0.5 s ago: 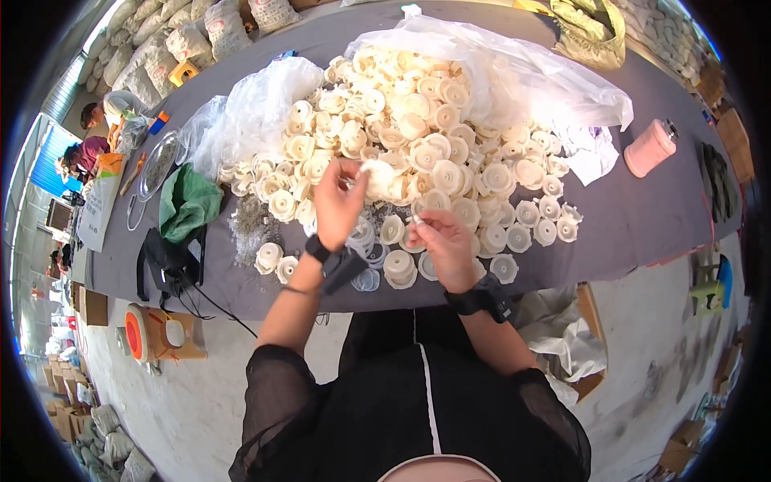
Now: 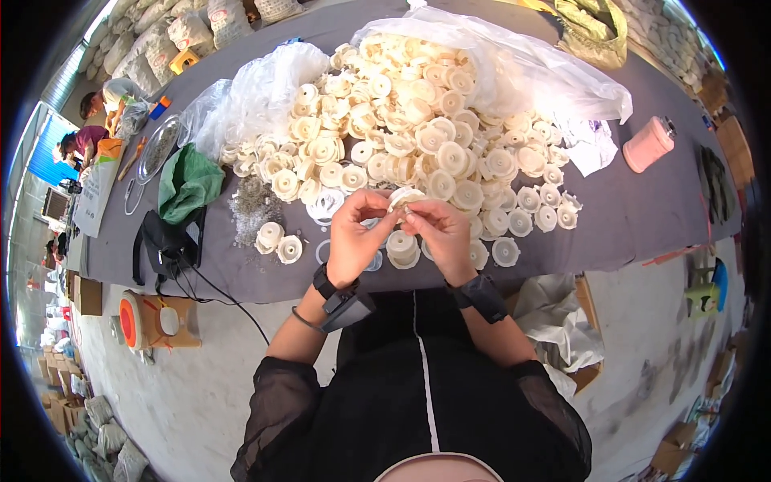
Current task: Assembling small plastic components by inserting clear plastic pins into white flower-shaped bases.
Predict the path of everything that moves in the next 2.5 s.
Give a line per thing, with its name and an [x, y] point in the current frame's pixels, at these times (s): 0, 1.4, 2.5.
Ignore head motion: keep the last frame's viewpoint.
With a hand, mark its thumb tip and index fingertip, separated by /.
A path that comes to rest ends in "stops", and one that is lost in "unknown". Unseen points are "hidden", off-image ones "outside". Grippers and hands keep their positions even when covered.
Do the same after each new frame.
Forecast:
white flower-shaped plastic base: [406, 201] [409, 221] [410, 216]
right hand: [412, 217]/[409, 205] [412, 230]/[410, 208] [415, 227]/[425, 201]

